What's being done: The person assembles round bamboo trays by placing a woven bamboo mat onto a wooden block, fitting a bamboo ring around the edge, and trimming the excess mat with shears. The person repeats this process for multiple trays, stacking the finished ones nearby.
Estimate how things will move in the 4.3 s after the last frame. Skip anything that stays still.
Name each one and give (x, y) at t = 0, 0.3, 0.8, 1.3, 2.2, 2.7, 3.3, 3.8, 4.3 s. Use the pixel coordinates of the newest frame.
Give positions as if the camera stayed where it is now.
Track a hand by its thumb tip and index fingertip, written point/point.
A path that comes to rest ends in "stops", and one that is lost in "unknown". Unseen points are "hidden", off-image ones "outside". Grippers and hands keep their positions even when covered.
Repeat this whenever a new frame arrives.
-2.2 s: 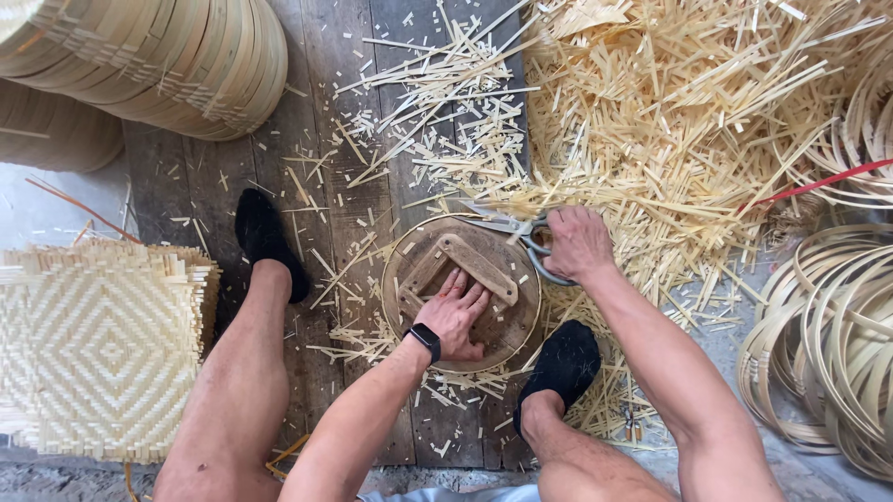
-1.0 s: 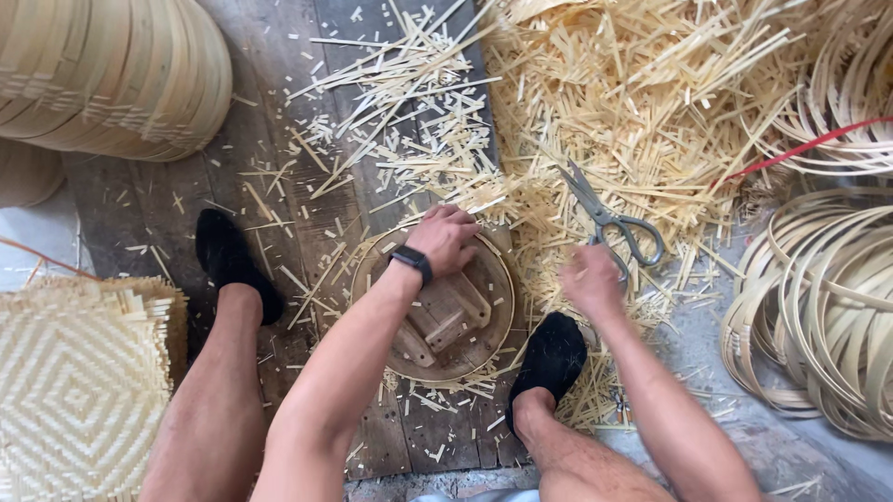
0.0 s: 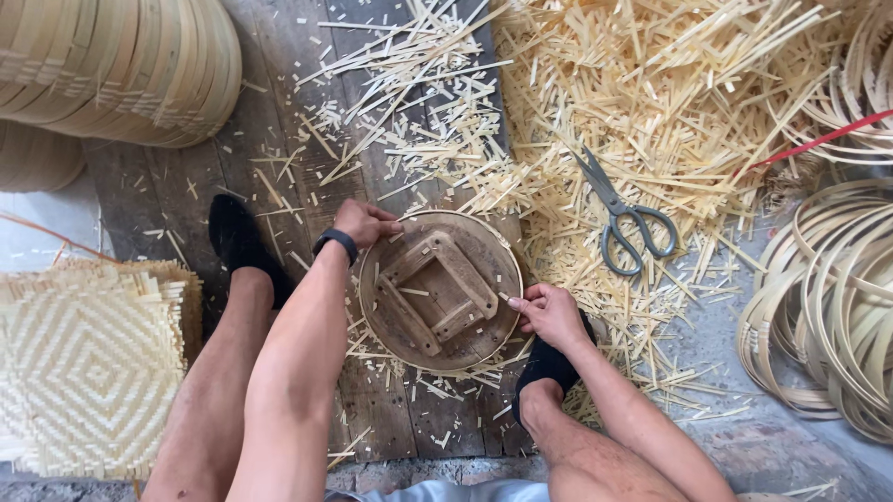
round wooden block: (441, 290) (441, 288) (447, 272) (447, 256) (448, 295) (541, 347) (518, 348) (492, 316) (465, 284)
round woven bamboo tray: (441, 293) (445, 288) (455, 268) (453, 253) (448, 247) (388, 230) (413, 237) (429, 236) (458, 164)
left hand: (398, 228)/(392, 222) (381, 239)/(372, 242) (373, 279)/(373, 284) (439, 328)/(433, 329) (405, 334)/(390, 288) (327, 262)/(307, 234) (321, 219)/(329, 223) (520, 301)/(516, 274) (393, 269)/(438, 252)
right hand: (511, 301)/(521, 300) (516, 299)/(522, 299) (524, 272)/(533, 261) (531, 269)/(537, 270) (486, 264)/(446, 247) (625, 289)/(552, 260) (551, 299)/(542, 296) (549, 305)/(550, 318) (557, 304)/(562, 319)

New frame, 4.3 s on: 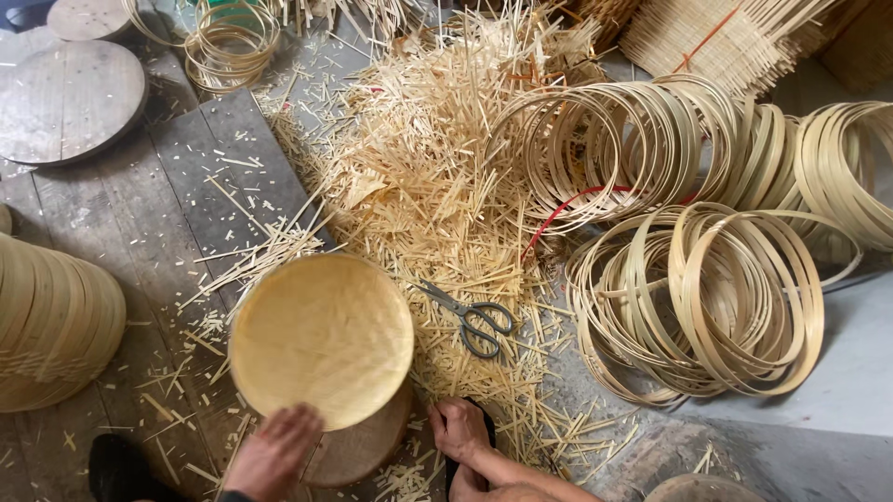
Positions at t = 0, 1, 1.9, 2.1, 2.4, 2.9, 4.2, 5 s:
round woven bamboo tray: (322, 342) outside outside outside outside outside hidden hidden
square woven bamboo mat: outside outside outside outside outside outside (359, 402) (326, 408)
left hand: (284, 450)/(321, 414) outside outside outside outside outside (312, 477)/(301, 478) (275, 409)/(203, 394)
right hand: (431, 407)/(443, 419) (448, 413)/(451, 412) (450, 401)/(457, 406) (450, 400)/(457, 406) (449, 398)/(453, 399) (451, 398)/(456, 398) (420, 385)/(421, 379) (425, 454)/(440, 470)

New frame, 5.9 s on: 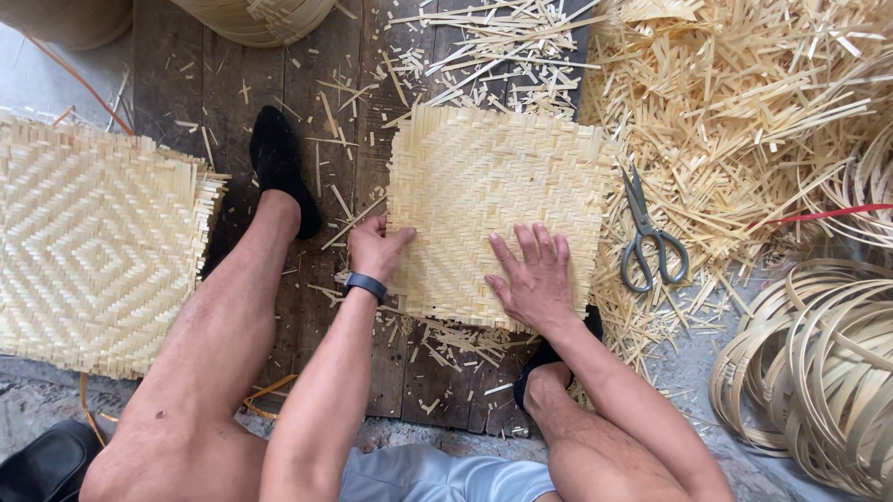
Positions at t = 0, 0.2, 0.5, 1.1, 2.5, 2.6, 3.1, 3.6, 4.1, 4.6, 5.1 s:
grey metal shears: (646, 230) (646, 230) (646, 230) (705, 238) (678, 213) stops
square woven bamboo mat: (500, 218) (530, 217) (535, 217) (487, 201) (518, 223) stops
thin bamboo ring: hidden hidden hidden hidden (632, 238) (591, 231) (604, 335) (646, 223) (629, 245) (637, 394) (629, 335)
left hand: (409, 232)/(398, 227) (473, 270)/(470, 270) (471, 263)/(468, 265) (415, 213)/(394, 210) (401, 140)/(445, 181) (382, 134)/(403, 186) (462, 174)/(457, 229) (432, 146)/(444, 197) (455, 145)/(485, 180) (567, 233)/(546, 285) (527, 210)/(515, 258)
right hand: (491, 277)/(500, 233) (491, 277)/(499, 232) (495, 278)/(505, 236) (722, 278)/(786, 262) outside outside (811, 287)/(786, 242) outside/(887, 192) outside/(829, 220) (654, 279)/(710, 293) (778, 220)/(755, 199)

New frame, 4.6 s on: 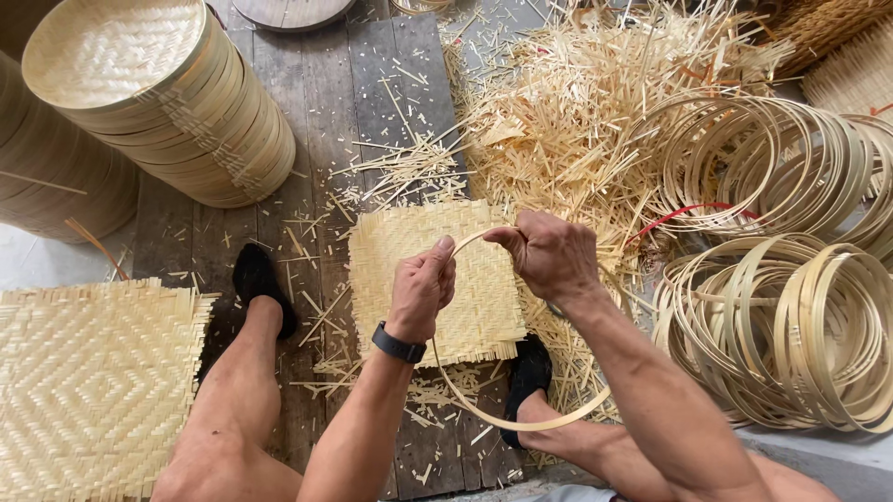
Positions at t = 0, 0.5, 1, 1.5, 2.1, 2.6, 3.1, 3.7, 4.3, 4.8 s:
square woven bamboo mat: (435, 283) (435, 283) (435, 283) (435, 283) (435, 283) (435, 283) (435, 283) (435, 283) (427, 262) (437, 273)
thin bamboo ring: (522, 328) (509, 300) (464, 245) (454, 268) (433, 299) (427, 292) (422, 288) (427, 293) (432, 290) (428, 314)
left hand: (444, 240)/(445, 278) (420, 238)/(423, 272) (348, 226)/(368, 246) (346, 243)/(360, 260) (365, 301)/(357, 291) (357, 302)/(345, 301) (355, 306)/(347, 302) (363, 316)/(353, 311) (363, 289)/(348, 279) (414, 234)/(413, 231)
right hand: (490, 239)/(532, 251) (535, 200)/(539, 208) (571, 206)/(546, 218) (551, 218)/(538, 236) (500, 282)/(505, 273) (492, 283)/(497, 275) (485, 269)/(492, 264) (486, 274)/(492, 271) (460, 299)/(478, 257) (423, 374)/(416, 315)

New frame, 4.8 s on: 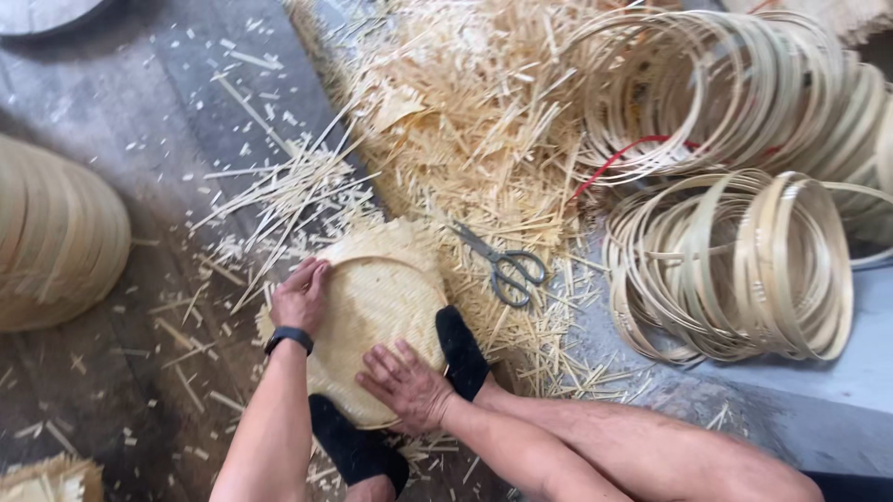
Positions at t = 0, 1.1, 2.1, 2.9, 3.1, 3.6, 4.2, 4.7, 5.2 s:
round wooden block: hidden hidden hidden hidden hidden hidden (351, 311) (365, 320) (378, 322)
square woven bamboo mat: (366, 323) (373, 333) (374, 317) (339, 300) (343, 309) (302, 294) (340, 322) (352, 330) (367, 334)
thin bamboo ring: (374, 342) (363, 342) (368, 322) (338, 303) (342, 311) (303, 302) (340, 323) (352, 330) (366, 334)
left hand: (323, 270)/(322, 263) (318, 266)/(316, 272) (312, 284)/(303, 283) (287, 309)/(263, 304) (281, 305)/(253, 300) (279, 305)/(246, 297) (312, 336)/(277, 316) (344, 344)/(312, 314) (412, 293)/(343, 292)
right hand: (388, 431)/(358, 375) (386, 246)/(393, 256) (419, 251)/(423, 260) (445, 217)/(469, 235) (416, 272)/(432, 287) (449, 223)/(422, 248) (392, 284)/(401, 254) (382, 315)/(370, 274) (509, 273)/(514, 248)

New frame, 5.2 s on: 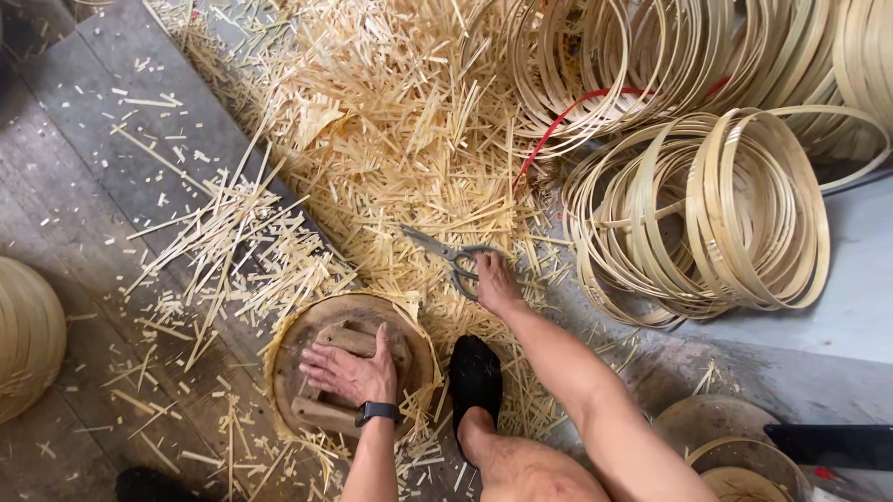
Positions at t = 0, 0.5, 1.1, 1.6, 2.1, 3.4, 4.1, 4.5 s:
grey metal shears: (453, 257) (470, 301) (437, 296) (421, 291) (401, 293) (407, 302) (420, 294) (413, 290)
thin bamboo ring: (350, 368) (350, 361) (360, 364) (361, 363) (359, 369) (365, 376) (364, 380) (359, 380)
left hand: (380, 329)/(309, 344) (399, 347)/(347, 319) (405, 367)/(364, 324) (404, 379)/(377, 327) (389, 405)/(389, 347) (414, 396)/(366, 349) (384, 431)/(381, 364) (382, 414)/(370, 357)
right hand: (482, 281)/(484, 253) (480, 314)/(495, 303) (452, 303)/(469, 288) (438, 302)/(449, 280) (432, 301)/(433, 277) (440, 310)/(445, 283) (452, 302)/(454, 279) (438, 285)/(446, 280)

